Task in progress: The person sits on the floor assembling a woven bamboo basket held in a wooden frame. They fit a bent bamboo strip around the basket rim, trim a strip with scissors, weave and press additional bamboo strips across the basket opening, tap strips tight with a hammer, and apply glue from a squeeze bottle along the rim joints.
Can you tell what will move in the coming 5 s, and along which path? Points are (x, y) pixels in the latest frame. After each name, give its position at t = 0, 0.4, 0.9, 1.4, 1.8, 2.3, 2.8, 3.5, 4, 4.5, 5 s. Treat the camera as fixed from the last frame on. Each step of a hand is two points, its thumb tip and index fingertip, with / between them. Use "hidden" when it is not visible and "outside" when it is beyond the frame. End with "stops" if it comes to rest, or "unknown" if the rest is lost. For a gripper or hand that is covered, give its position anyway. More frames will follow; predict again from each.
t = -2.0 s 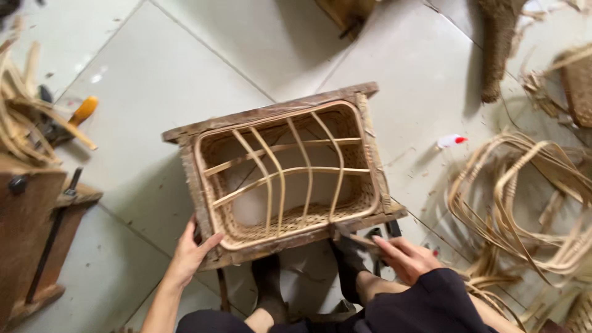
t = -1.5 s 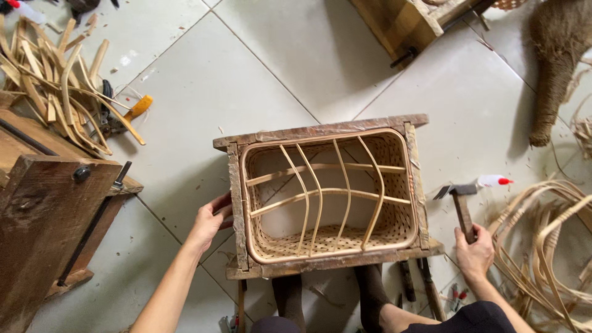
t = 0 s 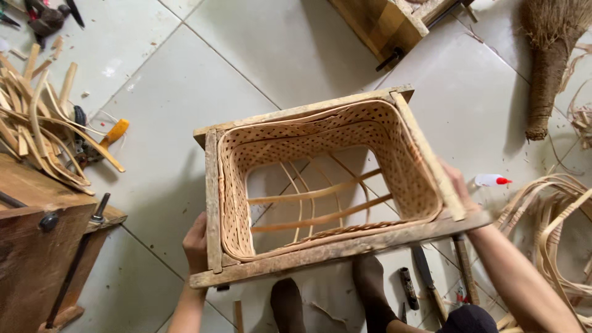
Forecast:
woven basket in wooden frame: (326, 183) (320, 209) (317, 212) (315, 214) (313, 213) (320, 215) (324, 208) (328, 199) (324, 200) (323, 202) (317, 206)
hammer with wooden handle: (463, 261) (463, 261) (455, 221) (538, 228) (494, 236) (381, 256) (337, 275) (316, 233) (394, 218) (462, 207) (457, 224)
left hand: (223, 226)/(215, 214) (233, 234)/(229, 222) (244, 235)/(213, 217) (242, 239)/(209, 222) (243, 240)/(210, 223) (244, 241)/(213, 223) (248, 233)/(215, 214) (240, 223)/(223, 206) (240, 220)/(224, 205) (232, 228)/(227, 212) (236, 228)/(227, 204)
right hand: (414, 180)/(419, 157) (405, 178)/(405, 161) (438, 214)/(465, 207) (559, 212)/(547, 231) (539, 259)/(531, 263) (365, 263)/(375, 265) (321, 276)/(329, 279) (292, 246)/(301, 245) (393, 238)/(396, 226) (447, 187)/(458, 191) (442, 187)/(447, 182)

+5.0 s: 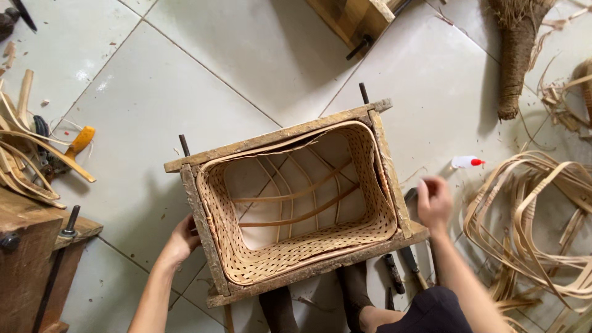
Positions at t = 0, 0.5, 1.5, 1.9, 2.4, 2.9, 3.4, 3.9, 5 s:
woven basket in wooden frame: (298, 202) (296, 201) (295, 190) (295, 191) (302, 182) (303, 180) (300, 182) (301, 179) (294, 184)
hammer with wooden handle: (432, 210) (427, 228) (427, 228) (427, 228) (427, 228) (427, 228) (423, 219) (437, 207) (294, 238)
left hand: (216, 230)/(206, 206) (191, 236)/(190, 222) (192, 207)/(194, 195) (278, 162)/(255, 133) (186, 183)/(167, 168) (232, 245)/(211, 217) (230, 232)/(217, 217) (229, 221)/(218, 205) (239, 252)/(218, 237)
right hand: (417, 173)/(423, 168) (392, 171)/(391, 167) (382, 162)/(380, 143) (384, 165)/(378, 145) (385, 160)/(381, 142) (375, 165)/(378, 142) (407, 191)/(427, 175) (428, 180)/(436, 177) (296, 239)/(292, 228)

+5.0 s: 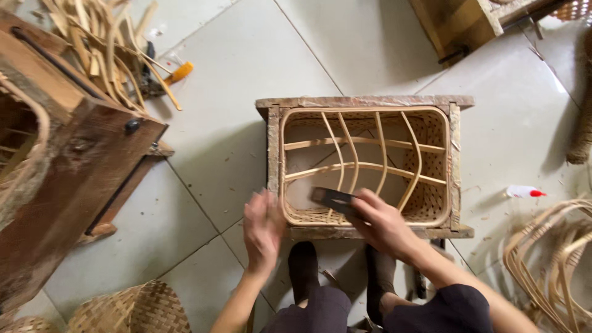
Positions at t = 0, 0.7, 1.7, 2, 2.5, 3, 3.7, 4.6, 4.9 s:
woven basket in wooden frame: (364, 168) (350, 177) (334, 182) (337, 181) (346, 179) (349, 179) (341, 182) (336, 182) (346, 183)
hammer with wooden handle: (361, 213) (480, 286) (475, 300) (470, 289) (493, 248) (470, 216) (485, 279) (474, 299) (474, 299)
white glue bottle with red nozzle: (523, 191) (523, 191) (523, 191) (523, 191) (523, 191) (523, 191) (523, 191) (515, 200) (497, 207)
left hand: (289, 218)/(276, 197) (333, 252)/(347, 235) (325, 237)/(330, 225) (330, 256)/(336, 239) (343, 254)/(358, 237) (346, 254)/(361, 236) (319, 255)/(339, 241) (259, 217)/(255, 201) (274, 211)/(268, 193)
right hand: (351, 219)/(350, 208) (464, 272)/(485, 262) (473, 228)/(486, 220) (460, 266)/(477, 270) (471, 238)/(475, 233) (456, 213)/(456, 214) (469, 261)/(485, 260) (498, 187)/(508, 187) (478, 207)/(490, 195)

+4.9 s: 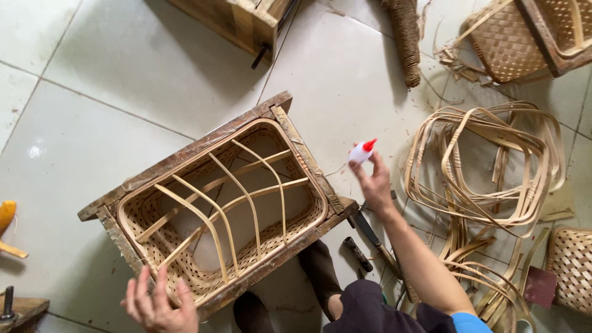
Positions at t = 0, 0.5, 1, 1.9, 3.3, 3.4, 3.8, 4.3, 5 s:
woven basket in wooden frame: (222, 213) (222, 213) (222, 213) (222, 213) (222, 213) (222, 213) (222, 213) (222, 213) (234, 211)
white glue bottle with red nozzle: (362, 152) (315, 275) (290, 285) (309, 264) (305, 262) (305, 261) (305, 256) (304, 209) (311, 154)
green-handled scissors: (376, 303) (376, 303) (376, 303) (360, 270) (383, 270) (383, 273) (377, 289) (378, 283) (378, 283)
left hand: (181, 278)/(162, 266) (322, 281)/(320, 244) (294, 298)/(294, 261) (315, 272)/(312, 228) (313, 270)/(303, 222) (313, 268)/(302, 221) (314, 264)/(295, 216) (211, 253)/(157, 232) (176, 298)/(158, 292)
right hand: (348, 161)/(354, 144) (307, 290)/(307, 261) (381, 284)/(381, 276) (339, 269)/(355, 244) (371, 240)/(368, 241) (374, 252)/(380, 250) (370, 279)/(377, 265) (298, 220)/(299, 201) (305, 161)/(315, 142)

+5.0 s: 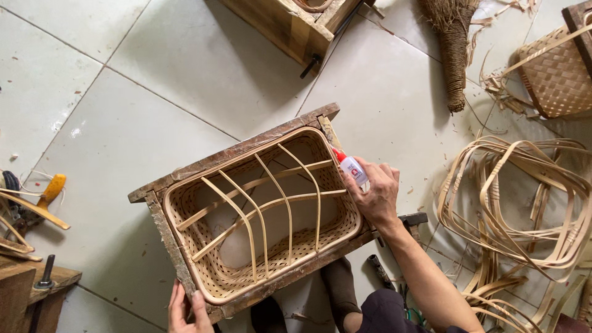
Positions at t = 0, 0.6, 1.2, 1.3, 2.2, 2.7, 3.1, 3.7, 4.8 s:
white glue bottle with red nozzle: (352, 170) (353, 166) (358, 173) (361, 179) (367, 192) (374, 203) (374, 209) (379, 220) (361, 242)
left hand: (198, 294)/(181, 286) (192, 298)/(185, 299) (193, 299)/(184, 299) (193, 298)/(184, 295) (193, 295)/(181, 289) stops
right hand: (344, 176)/(355, 158) (345, 172)/(355, 154) (351, 177)/(359, 163) (353, 183)/(362, 167) (360, 195)/(369, 178) (366, 207)/(376, 190) (367, 214)/(378, 198) (371, 225)/(383, 209) (372, 251)/(358, 229)

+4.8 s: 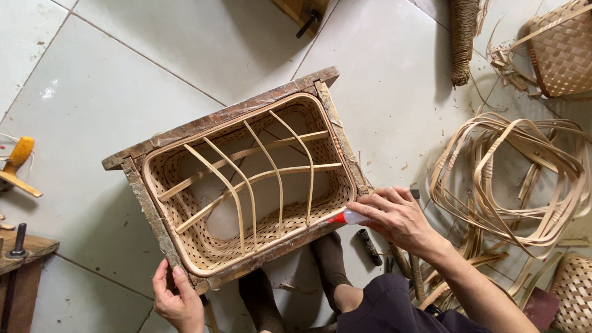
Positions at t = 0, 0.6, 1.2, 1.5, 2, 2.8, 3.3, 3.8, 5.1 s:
woven basket in wooden frame: (250, 185) (249, 185) (250, 184) (252, 183) (254, 181) (257, 179) (257, 178) (258, 176) (262, 171)
white glue bottle with red nozzle: (352, 216) (352, 216) (369, 212) (327, 225) (326, 223) (310, 230) (319, 226) (297, 235) (270, 240)
left hand: (177, 268)/(165, 261) (177, 269)/(166, 262) (178, 267)/(166, 260) (179, 266)/(167, 259) (180, 265)/(168, 258) (181, 262)/(169, 255) (181, 262)/(170, 254) (181, 260)/(170, 252) (184, 256)/(172, 247)
right hand: (362, 225)/(349, 204) (364, 225)/(349, 203) (378, 220)/(365, 197) (339, 232)/(324, 212) (338, 227)/(320, 208) (323, 237)/(306, 216) (332, 231)/(316, 210) (309, 241)/(292, 219) (283, 246)/(265, 226)

